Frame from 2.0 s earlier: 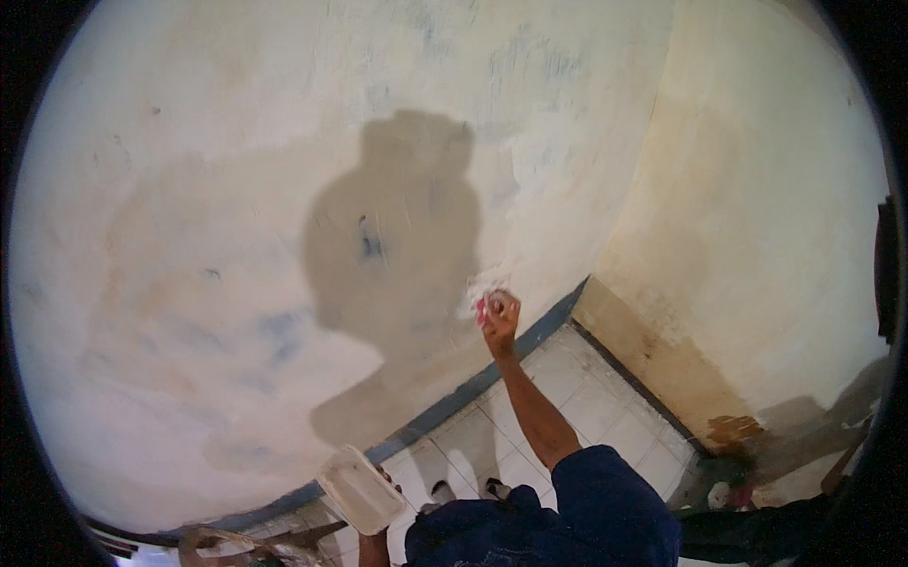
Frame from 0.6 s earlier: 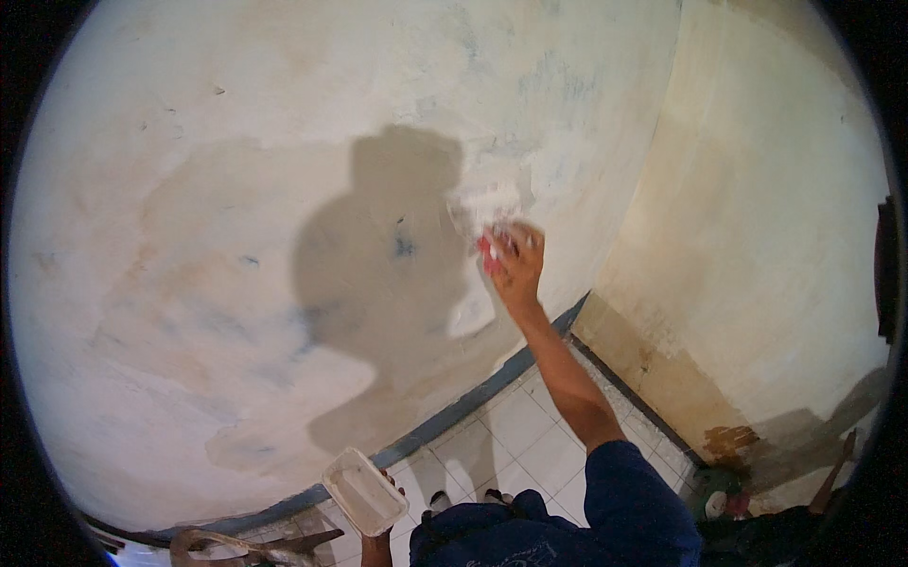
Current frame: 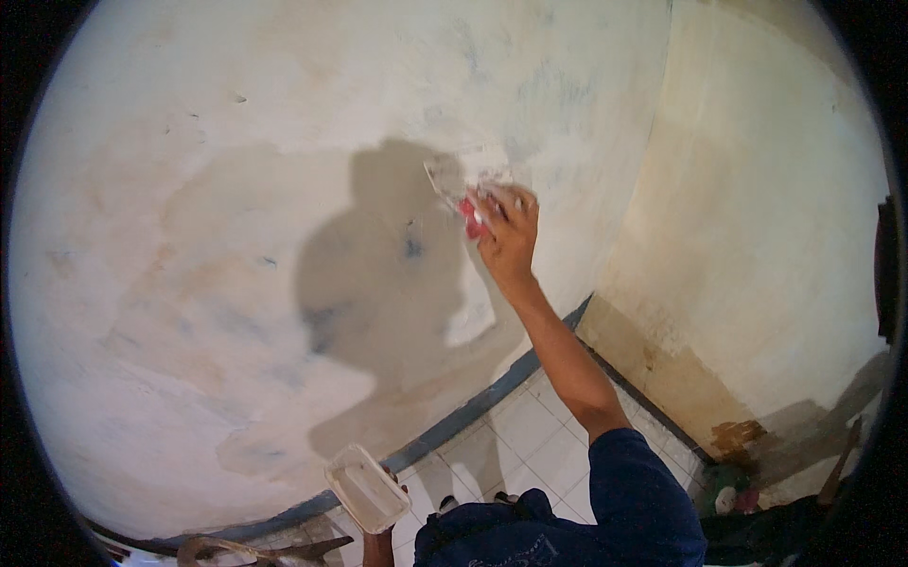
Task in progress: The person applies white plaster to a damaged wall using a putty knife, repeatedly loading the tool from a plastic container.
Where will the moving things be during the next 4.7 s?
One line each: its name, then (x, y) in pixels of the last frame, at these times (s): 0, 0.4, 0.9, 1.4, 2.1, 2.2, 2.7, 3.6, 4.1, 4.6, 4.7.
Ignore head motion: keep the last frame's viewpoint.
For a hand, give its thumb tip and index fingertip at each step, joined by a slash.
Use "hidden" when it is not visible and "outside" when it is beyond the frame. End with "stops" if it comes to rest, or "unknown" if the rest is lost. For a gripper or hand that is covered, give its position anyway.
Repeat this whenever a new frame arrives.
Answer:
red putty knife: (470, 189) (481, 286) (463, 307) (456, 310) (444, 302) (448, 319) (476, 311) (486, 304) (474, 312) (467, 238) (464, 291)
right hand: (487, 231)/(473, 202) (492, 309)/(482, 289) (474, 331)/(460, 309) (459, 338)/(451, 317) (461, 331)/(443, 307) (464, 347)/(448, 327) (483, 330)/(474, 316) (497, 328)/(486, 309) (482, 330)/(473, 312) (488, 273)/(469, 248) (483, 318)/(467, 300)

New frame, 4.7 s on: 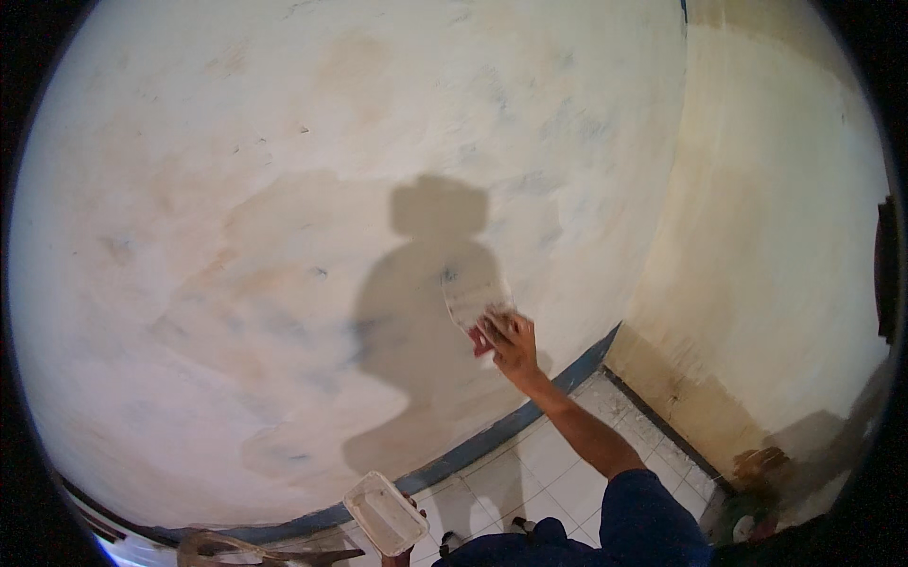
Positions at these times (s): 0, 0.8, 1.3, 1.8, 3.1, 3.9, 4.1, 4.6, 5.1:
red putty knife: (482, 309) (487, 327) (499, 341) (454, 260) (553, 223) (515, 321) (507, 375) (488, 365) (504, 361)
white plastic plaster container: hidden hidden hidden (365, 505) (361, 504) (378, 508) (385, 520) (386, 523) (391, 529)
right hand: (501, 336)/(485, 318) (487, 340)/(482, 324) (514, 359)/(498, 340) (471, 300)/(453, 272) (551, 257)/(550, 233) (515, 348)/(512, 329) (504, 388)/(501, 374) (491, 383)/(482, 368) (504, 380)/(503, 366)

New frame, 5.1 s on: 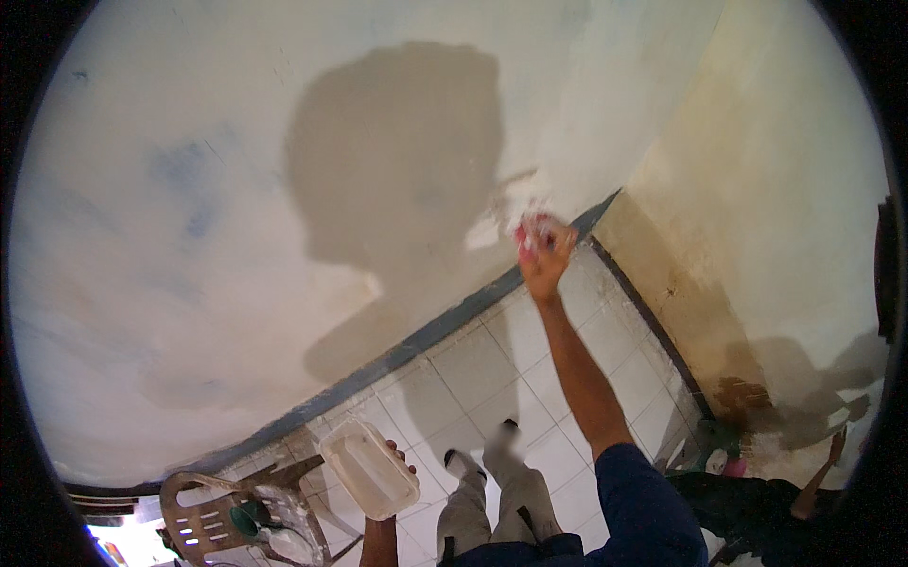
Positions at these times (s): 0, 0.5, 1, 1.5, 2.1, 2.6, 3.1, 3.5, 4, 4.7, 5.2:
red putty knife: (526, 213) (491, 259) (456, 241) (467, 190) (468, 138) (473, 239) (461, 268) (420, 199) (454, 172) (403, 197) (426, 287)
white plastic plaster container: (369, 469) (388, 481) (399, 490) (396, 495) (404, 488) (402, 500) (407, 503) (407, 504) (400, 508) (402, 509) (405, 515)
left hand: (350, 469)/(377, 442) (369, 481)/(391, 455) (381, 494)/(402, 464) (377, 496)/(395, 470) (386, 487)/(406, 461) (383, 506)/(404, 475) (386, 508)/(407, 477) (387, 510)/(406, 479) (381, 515)/(400, 482) (383, 517)/(402, 484) (387, 520)/(414, 488)
right hand: (525, 241)/(527, 219) (493, 278)/(487, 262) (475, 262)/(452, 245) (470, 216)/(454, 201) (487, 188)/(466, 154) (489, 259)/(470, 238) (474, 289)/(456, 271) (439, 241)/(416, 224) (471, 226)/(444, 193) (432, 247)/(402, 230) (446, 307)/(417, 303)

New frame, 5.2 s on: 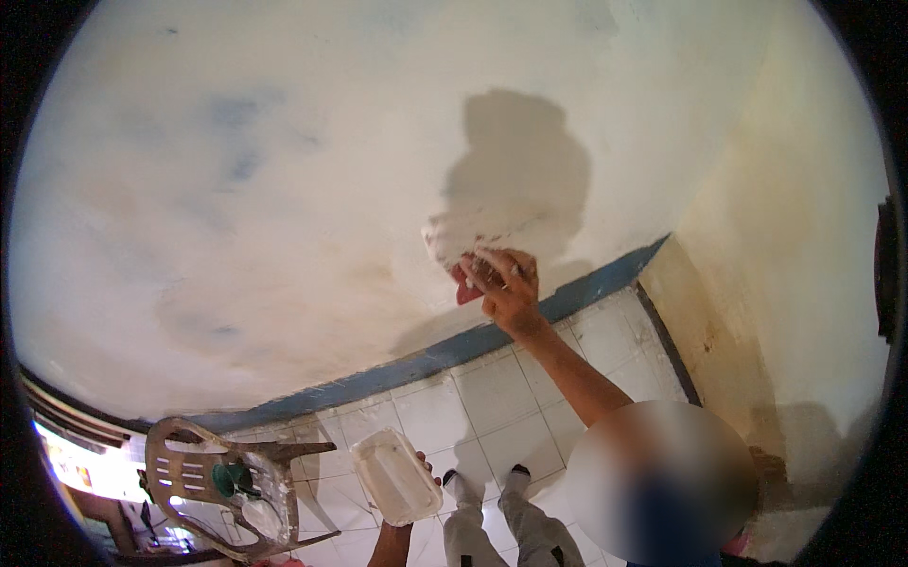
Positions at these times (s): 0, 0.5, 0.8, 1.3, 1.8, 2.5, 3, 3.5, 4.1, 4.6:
red putty knife: (470, 255) (470, 285) (555, 153) (524, 258) (509, 198) (481, 251) (449, 218) (557, 169) (554, 179) (532, 243)
white plastic plaster container: (396, 478) (400, 474) (394, 483) (408, 489) (415, 483) (407, 485) (403, 486) (395, 487) (398, 493) (405, 491)
left hand: (376, 476)/(413, 455) (379, 466)/(412, 448) (376, 479)/(408, 462) (387, 485)/(418, 461) (393, 482)/(427, 456) (375, 487)/(408, 455) (377, 488)/(405, 457) (369, 489)/(396, 459) (370, 497)/(397, 457) (372, 497)/(398, 458)
right hand: (484, 278)/(459, 265) (488, 300)/(467, 283) (558, 194)/(545, 161) (541, 279)/(526, 258) (513, 229)/(498, 204) (490, 266)/(469, 254) (461, 250)/(437, 236) (561, 203)/(547, 175) (570, 218)/(553, 183) (545, 262)/(523, 245)

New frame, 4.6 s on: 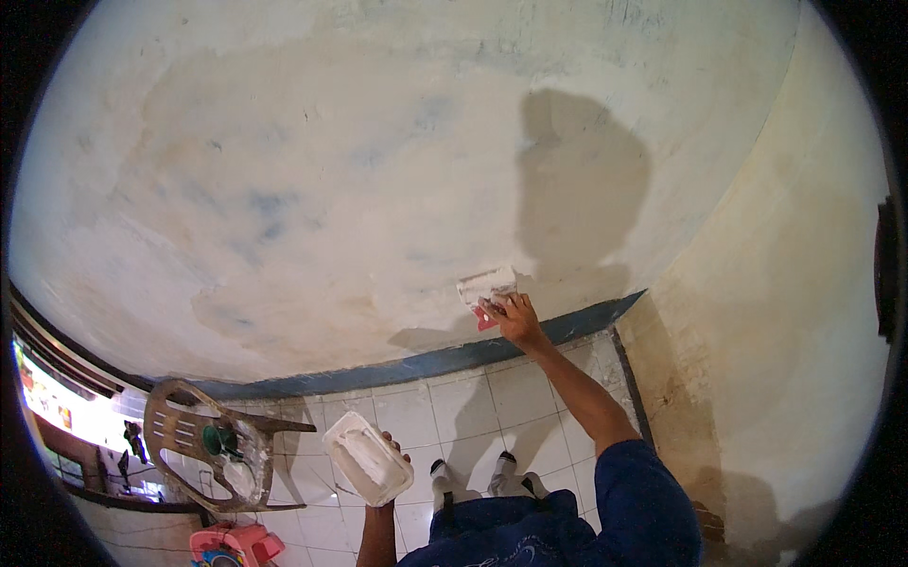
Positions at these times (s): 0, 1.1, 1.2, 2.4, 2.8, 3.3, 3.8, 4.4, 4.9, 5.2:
red putty knife: (488, 295) (511, 254) (503, 268) (496, 90) (473, 258) (468, 242) (430, 166) (513, 170) (526, 93) (501, 251)
right hand: (497, 310)/(479, 297) (517, 267)/(498, 254) (514, 280)/(496, 267) (513, 129)/(477, 101) (491, 272)/(465, 259) (479, 257)/(451, 240) (445, 204)/(417, 180) (529, 203)/(506, 176) (549, 139)/(512, 104) (517, 271)/(492, 252)

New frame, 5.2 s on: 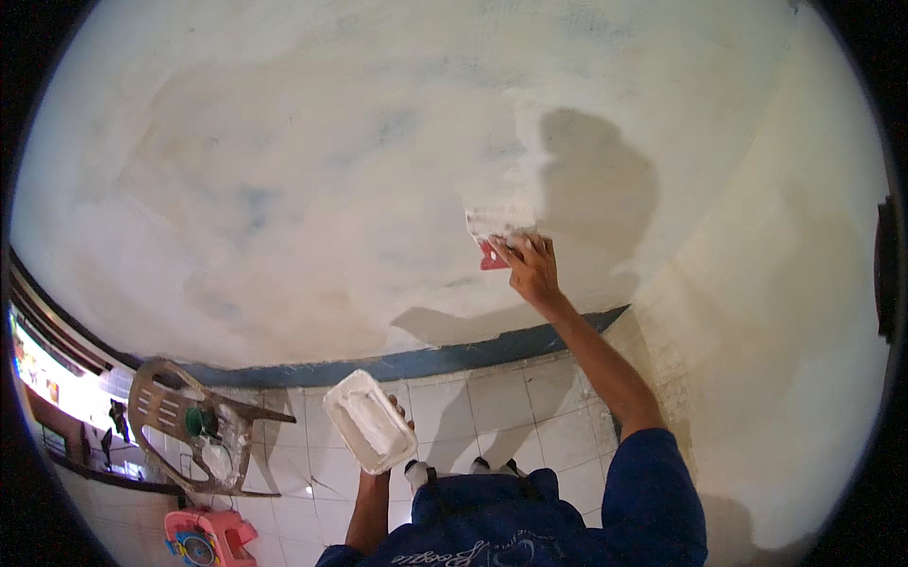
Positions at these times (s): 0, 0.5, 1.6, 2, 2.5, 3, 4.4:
red putty knife: (501, 235) (397, 399) (368, 411) (382, 415) (479, 334) (537, 123) (515, 168)
left hand: (347, 422)/(371, 397) (333, 434)/(361, 403) (346, 435)/(368, 416) (328, 429)/(351, 407) (317, 425)/(347, 399) (326, 428)/(359, 402) (331, 440)/(359, 411)
right hand: (514, 254)/(494, 234) (412, 396)/(406, 371) (371, 419)/(376, 410) (386, 414)/(383, 404) (494, 342)/(495, 327) (558, 143)/(538, 121) (518, 193)/(510, 171)

